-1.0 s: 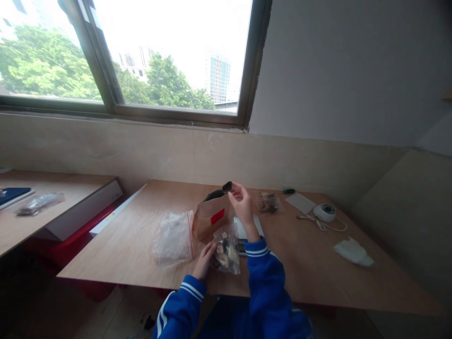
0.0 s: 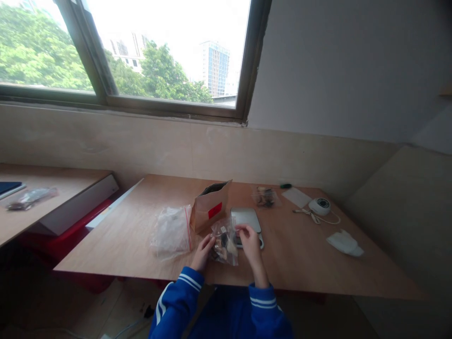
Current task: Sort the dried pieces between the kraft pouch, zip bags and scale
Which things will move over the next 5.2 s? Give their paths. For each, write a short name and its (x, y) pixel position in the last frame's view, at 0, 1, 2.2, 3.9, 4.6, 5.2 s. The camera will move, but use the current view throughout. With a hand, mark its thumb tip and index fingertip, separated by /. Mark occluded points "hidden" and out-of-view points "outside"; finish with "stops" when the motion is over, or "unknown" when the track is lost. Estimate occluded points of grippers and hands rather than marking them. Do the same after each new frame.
right hand: (239, 229)/(236, 228) (229, 237)/(229, 233) (220, 182)/(220, 182) (237, 186)/(230, 191) (223, 243)/(225, 237) (222, 240)/(220, 234)

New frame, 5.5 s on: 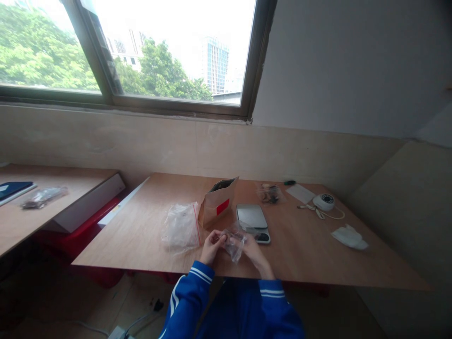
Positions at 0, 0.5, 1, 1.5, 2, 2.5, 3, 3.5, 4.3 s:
clear zip bag: (234, 245) (231, 236) (228, 238) (228, 238) (228, 238) (229, 238) (229, 238) (233, 237) (220, 246)
brown dried pieces: hidden (254, 203) (222, 179) (220, 180) (220, 185) hidden hidden hidden hidden
left hand: (225, 237)/(224, 237) (220, 233)/(219, 234) (221, 233)/(220, 235) (220, 233)/(219, 234) (220, 233)/(219, 234) (219, 233)/(218, 234) (220, 232)/(218, 234) (222, 238)/(220, 237) (207, 227)/(209, 231)
right hand: (231, 239)/(230, 231) (255, 204)/(253, 197) (221, 182)/(217, 176) (221, 183)/(218, 178) (224, 184)/(220, 180) (228, 173)/(225, 173) (238, 182)/(234, 181) (248, 228)/(254, 224) (226, 234)/(223, 234)

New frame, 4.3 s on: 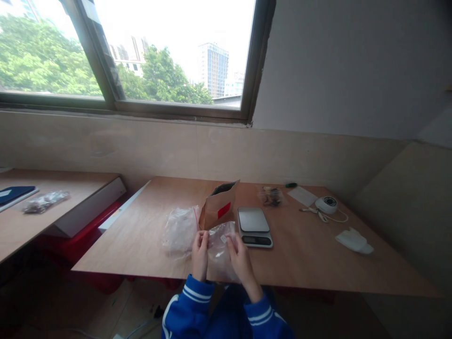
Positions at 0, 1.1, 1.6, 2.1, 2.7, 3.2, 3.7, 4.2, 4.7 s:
clear zip bag: (221, 250) (184, 223) (179, 224) stops
clear zip bag: (270, 198) (270, 198) (274, 195) (249, 241) (236, 262) (230, 266) (233, 268) (232, 259) (256, 235)
left hand: (208, 231)/(210, 235) (180, 218)/(174, 216) (177, 216)/(172, 216) (225, 233)/(238, 244) (223, 249)/(221, 251) (232, 256)/(227, 261) (236, 254)/(235, 262) (236, 253)/(233, 264) (224, 239)/(231, 243)
right hand: (228, 239)/(225, 238) (268, 212)/(265, 210) (273, 206)/(270, 203) (260, 247)/(253, 246) (250, 263)/(238, 262) (233, 263)/(231, 263) (238, 263)/(236, 267) (237, 258)/(236, 263) (265, 225)/(265, 230)

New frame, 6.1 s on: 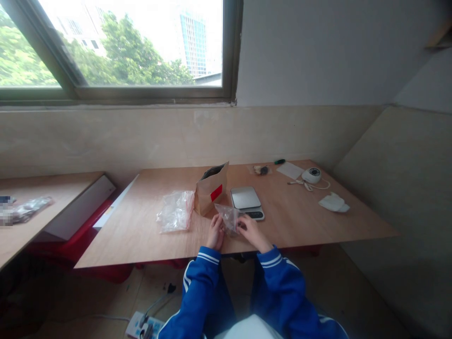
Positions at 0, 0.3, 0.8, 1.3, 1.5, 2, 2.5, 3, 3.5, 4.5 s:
dark brown dried slice: hidden hidden (239, 185) (212, 171) hidden hidden hidden hidden hidden hidden
right hand: (237, 228)/(233, 226) (240, 231)/(236, 229) (244, 187)/(242, 184) (219, 167)/(210, 171) (224, 168)/(212, 171) (245, 217)/(240, 221) (227, 222)/(225, 212) (234, 220)/(232, 217) (235, 224)/(234, 222) (241, 185)/(238, 180)

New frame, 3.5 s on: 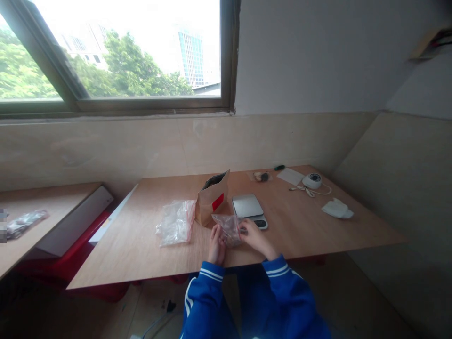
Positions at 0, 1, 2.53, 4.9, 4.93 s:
left hand: (221, 227)/(221, 225) (218, 227)/(218, 226) (218, 226)/(218, 224) (225, 233)/(225, 237) (224, 233)/(223, 238)
right hand: (238, 235)/(237, 233) (244, 194)/(241, 189) (236, 232)/(234, 230) (239, 217)/(240, 214) (239, 218)/(240, 215)

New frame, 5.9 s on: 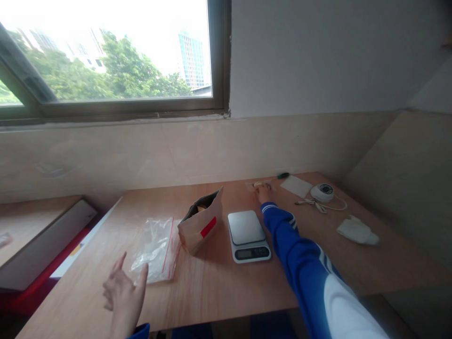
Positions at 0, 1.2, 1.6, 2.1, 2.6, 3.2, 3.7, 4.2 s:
clear zip bag: hidden (214, 313) (212, 317) (225, 318) (241, 289) (220, 259) (222, 257) (224, 253)
pale round dried slice: hidden hidden hidden hidden (232, 277) (231, 257) (240, 257) (203, 201)
left hand: (146, 259)/(127, 254) (222, 298)/(218, 301) (225, 299)/(217, 312) (229, 302)/(225, 309) unknown

